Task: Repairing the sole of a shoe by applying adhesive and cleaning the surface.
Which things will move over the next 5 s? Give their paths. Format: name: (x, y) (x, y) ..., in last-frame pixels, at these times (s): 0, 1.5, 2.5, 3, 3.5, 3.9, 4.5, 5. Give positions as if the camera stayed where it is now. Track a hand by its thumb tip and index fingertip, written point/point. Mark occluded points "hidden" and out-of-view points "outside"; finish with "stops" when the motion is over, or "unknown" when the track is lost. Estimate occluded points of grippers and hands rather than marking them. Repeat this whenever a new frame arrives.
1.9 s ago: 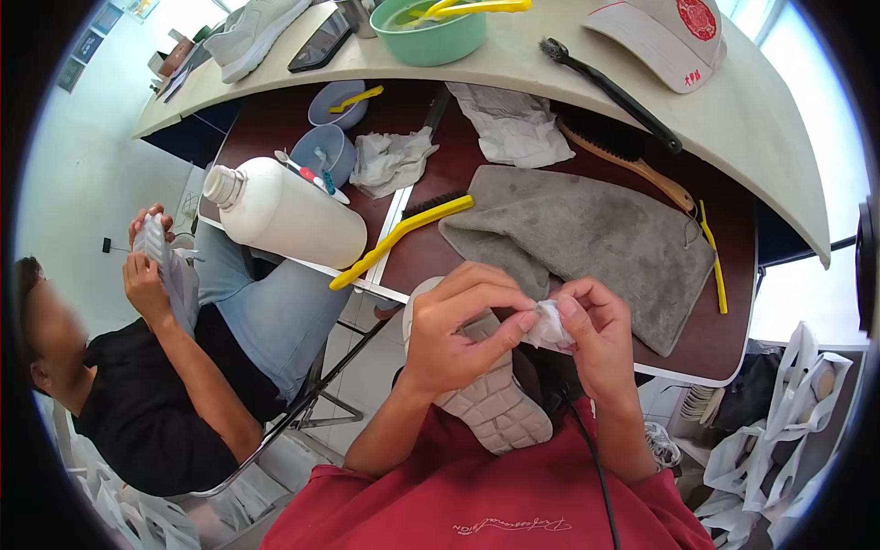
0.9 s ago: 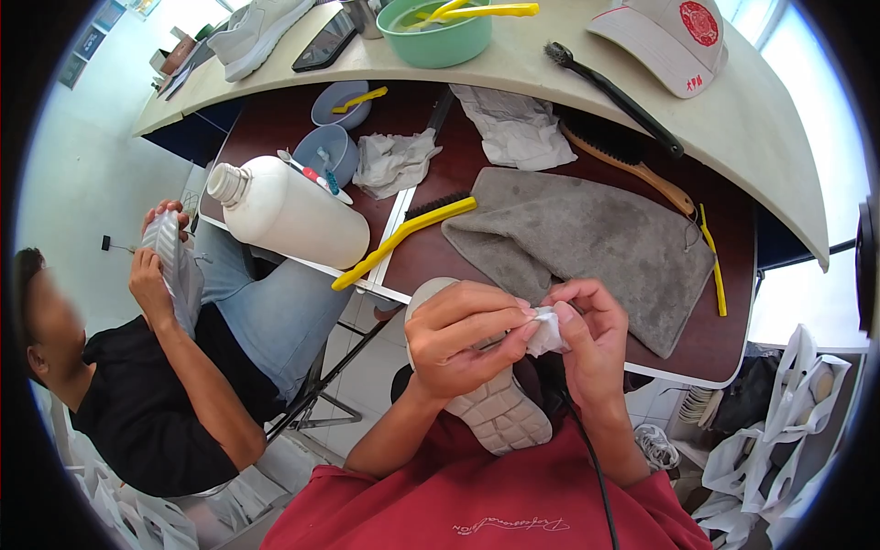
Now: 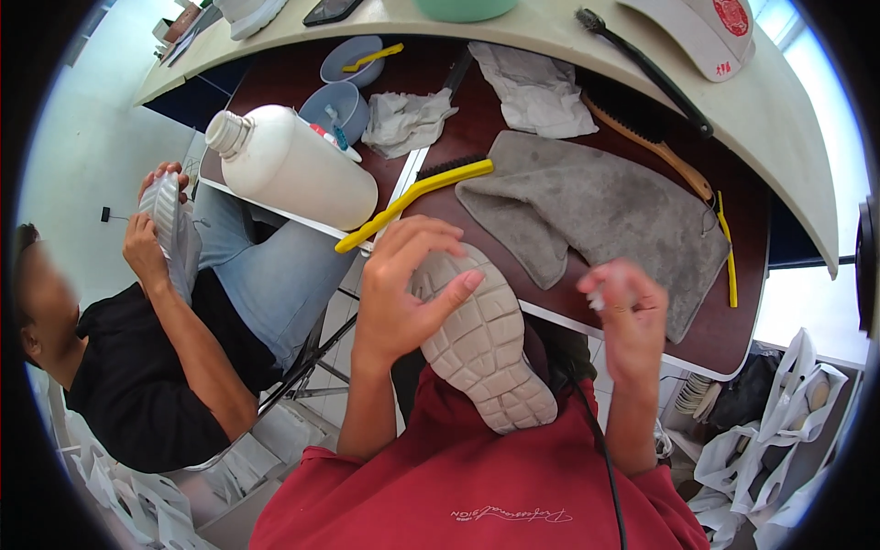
sneaker with beige treaded sole: (477, 338) (497, 345) (501, 362) (506, 362) (508, 359) (509, 358) (506, 360) (500, 364)
small white tissue wad on a thin pick: (598, 298) (661, 314) (587, 345) (589, 340) (582, 340) (584, 339) (563, 350) (602, 334)
left hand: (476, 279)/(457, 252) (525, 272)/(517, 264) (546, 284)/(537, 277) (538, 281)/(529, 275) (541, 277)/(529, 272) (537, 270)/(525, 264) (530, 275)/(518, 267) (523, 282)/(520, 286)
right hand: (604, 281)/(583, 276) (645, 294)/(649, 295) (564, 339)/(573, 333) (556, 337)/(573, 333) (553, 334)/(563, 328) (550, 330)/(560, 324) (544, 339)/(556, 332) (579, 325)/(593, 321)

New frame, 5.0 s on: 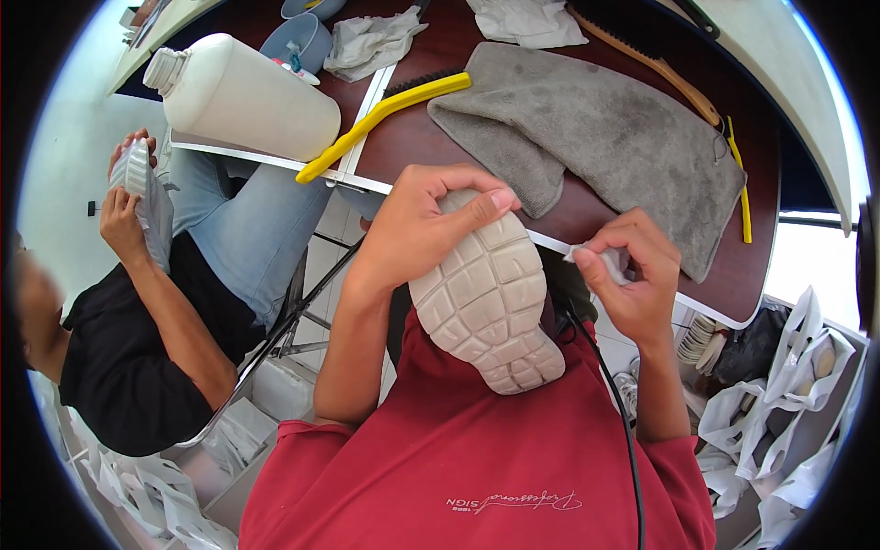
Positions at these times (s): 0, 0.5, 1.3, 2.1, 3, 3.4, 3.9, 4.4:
sneaker with beige treaded sole: (483, 294) (496, 295) (502, 300) (515, 282) (506, 305) (511, 293) (515, 302) (504, 296)
small white tissue wad on a thin pick: (605, 264) (569, 290) (556, 293) (471, 332) (544, 304) (553, 298) (565, 290) (583, 286)
left hand: (509, 199)/(507, 207) (526, 194)/(516, 198) (537, 196)/(530, 198) (549, 189)/(533, 189) (543, 191)/(523, 188) stops
right hand: (578, 253)/(594, 248) (539, 277)/(552, 273) (525, 288)/(537, 282) (482, 340)/(495, 339) (509, 299)/(524, 292) (489, 324)/(499, 318) (532, 286)/(547, 281) (495, 314)/(504, 310)

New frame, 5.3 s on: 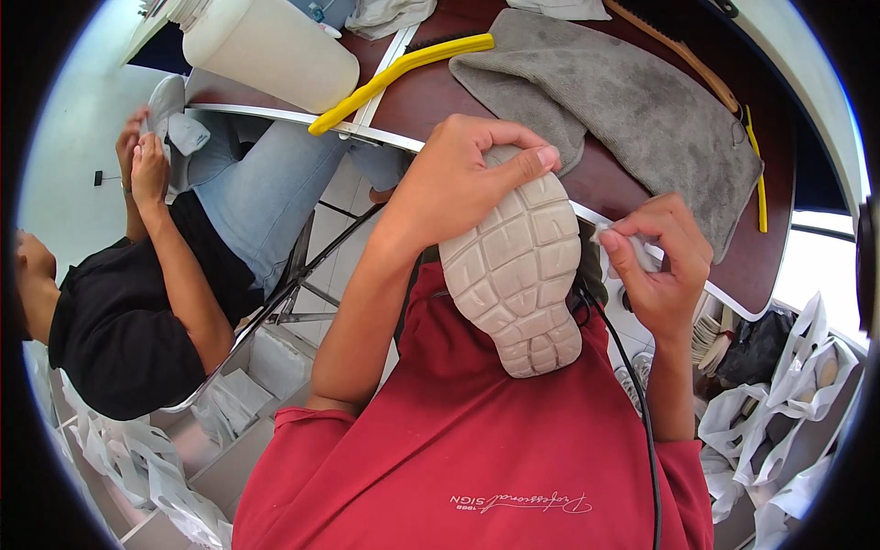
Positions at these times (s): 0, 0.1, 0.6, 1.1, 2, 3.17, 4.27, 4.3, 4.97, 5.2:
sneaker with beige treaded sole: (514, 264) (513, 264) (513, 266) (509, 270) (489, 254) (512, 243) (461, 221) stops
small white tissue wad on a thin pick: (633, 247) (625, 250) (607, 247) (596, 243) (594, 244) (453, 299) (634, 183) (633, 182) (540, 190) (539, 190)
left hand: (548, 157)/(539, 168) (550, 158)/(540, 167) (546, 160)/(533, 162) (536, 157)/(520, 163) (524, 150)/(525, 164) (558, 157)/(539, 157) (387, 152)/(399, 162) (388, 153)/(400, 165) (519, 199)/(501, 159) (520, 190)/(503, 164)
right hand: (602, 236)/(621, 229) (588, 236)/(605, 229) (569, 233)/(586, 227) (565, 234)/(576, 228) (560, 229)/(574, 224) (484, 305)/(479, 302) (652, 157)/(647, 138) (649, 157)/(643, 139) (552, 168)/(558, 147) (543, 171)/(552, 147)

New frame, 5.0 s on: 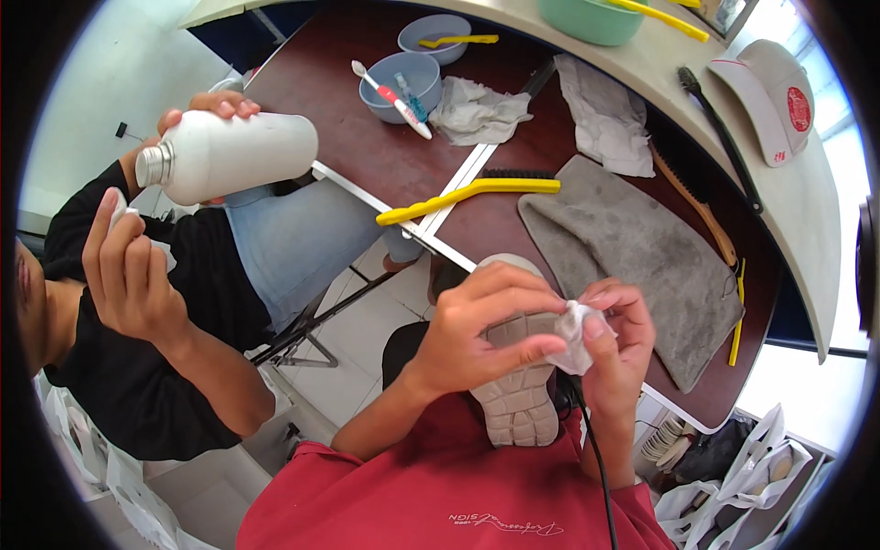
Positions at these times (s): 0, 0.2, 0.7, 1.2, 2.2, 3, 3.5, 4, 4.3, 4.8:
small white tissue wad on a thin pick: (573, 338) (573, 339) (569, 336) (570, 338) (588, 328) (611, 266) (582, 230) (572, 225) stops
large white plastic bottle: (234, 154) (234, 154) (234, 154) (234, 154) (234, 154) (323, 86) (434, 127) (443, 144) stops
left hand: (557, 342)/(550, 308) (557, 333)/(552, 313) (547, 316)/(542, 303) (565, 319)/(560, 300) (498, 293)/(501, 273) (365, 120)/(299, 82) (398, 135)/(413, 81) (400, 143)/(450, 112) (402, 145)/(456, 120) (402, 146)/(462, 128)
right hand: (587, 324)/(593, 305) (580, 326)/(590, 307) (578, 322)/(591, 304) (580, 321)/(592, 306) (577, 308)/(567, 268) (621, 243)/(609, 231) (571, 219)/(566, 206) (559, 218)/(558, 206) stops

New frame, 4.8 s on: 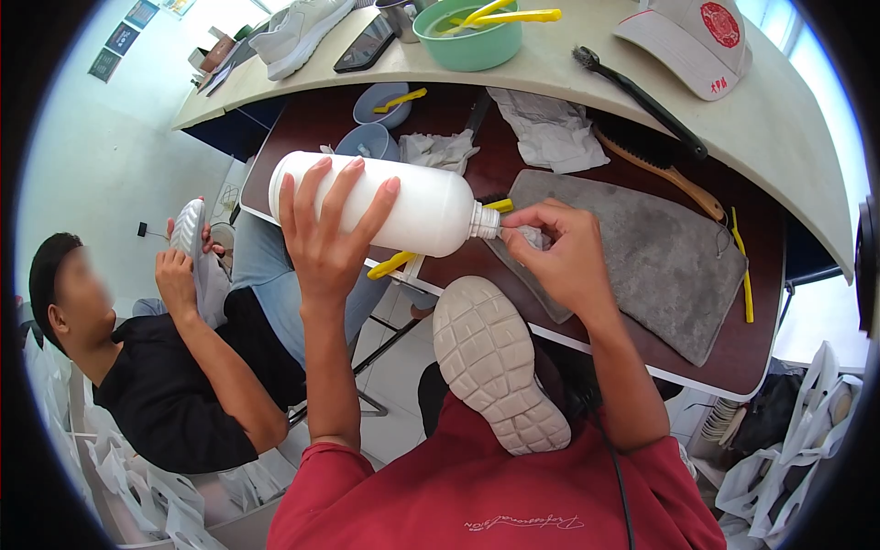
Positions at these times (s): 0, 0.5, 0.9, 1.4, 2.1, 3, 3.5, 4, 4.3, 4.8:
sneaker with beige treaded sole: (492, 364) (492, 364) (492, 364) (491, 378) (503, 389) (504, 394) (511, 394) stops
small white tissue wad on a thin pick: (527, 238) (569, 278) (610, 345) (587, 358) (583, 377) (588, 376) (555, 374) (556, 374) (541, 381) (539, 378)
large white plastic bottle: (381, 205) (324, 182) (316, 199) (348, 258) stops
left hand: (367, 209)/(398, 185) (383, 214)/(318, 181) (361, 206)/(303, 192) (538, 325)/(525, 297) (547, 319)/(525, 307) (544, 320)/(526, 305) (556, 316)/(536, 307) (555, 318)/(535, 306) (547, 319)/(527, 308) (559, 318)/(540, 308)
right hand: (510, 238)/(510, 225) (576, 263)/(572, 247) (606, 338)/(611, 330) (566, 356)/(583, 350) (556, 373)/(570, 377) (570, 366)/(585, 369) (532, 390)/(549, 401) (538, 393)/(556, 401) (524, 403)/(545, 406) (525, 404)/(543, 411)

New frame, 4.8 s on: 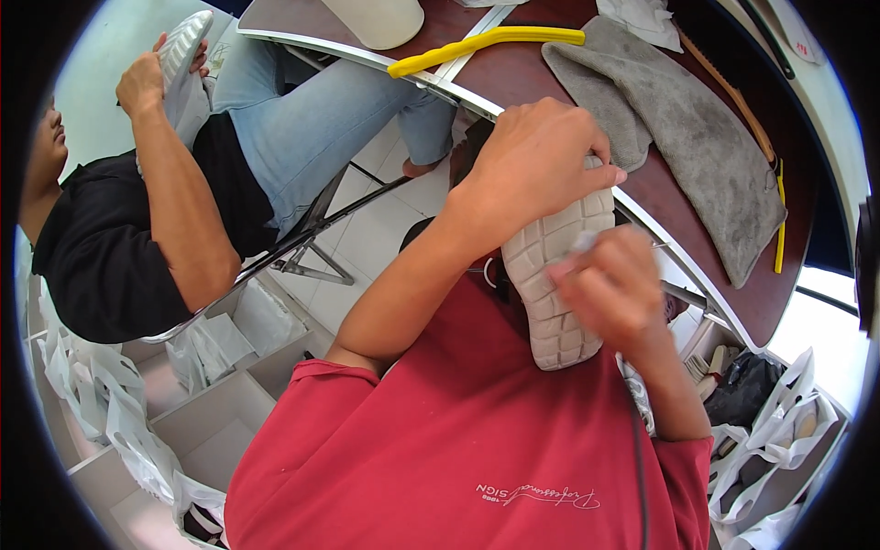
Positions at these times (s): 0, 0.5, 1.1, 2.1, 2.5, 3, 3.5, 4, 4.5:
small white tissue wad on a thin pick: (584, 245) (616, 238) (648, 231) (629, 269) (620, 298) (642, 272) (619, 281) (613, 284) (562, 310)
left hand: (618, 179)/(592, 165) (625, 186)/(599, 169) (608, 184)/(584, 167) (610, 229)/(584, 189) (620, 228)/(592, 194) (610, 214)/(582, 183) (612, 209)/(577, 177) (614, 212)/(582, 177) (621, 217)/(592, 175)
right hand: (559, 277)/(585, 287) (544, 297)/(564, 304) (646, 243)/(659, 253) (608, 277)/(623, 265) (602, 289)/(614, 278) (628, 277)/(639, 272) (596, 298)/(611, 295) (591, 306)/(602, 305) (555, 335)/(551, 319)

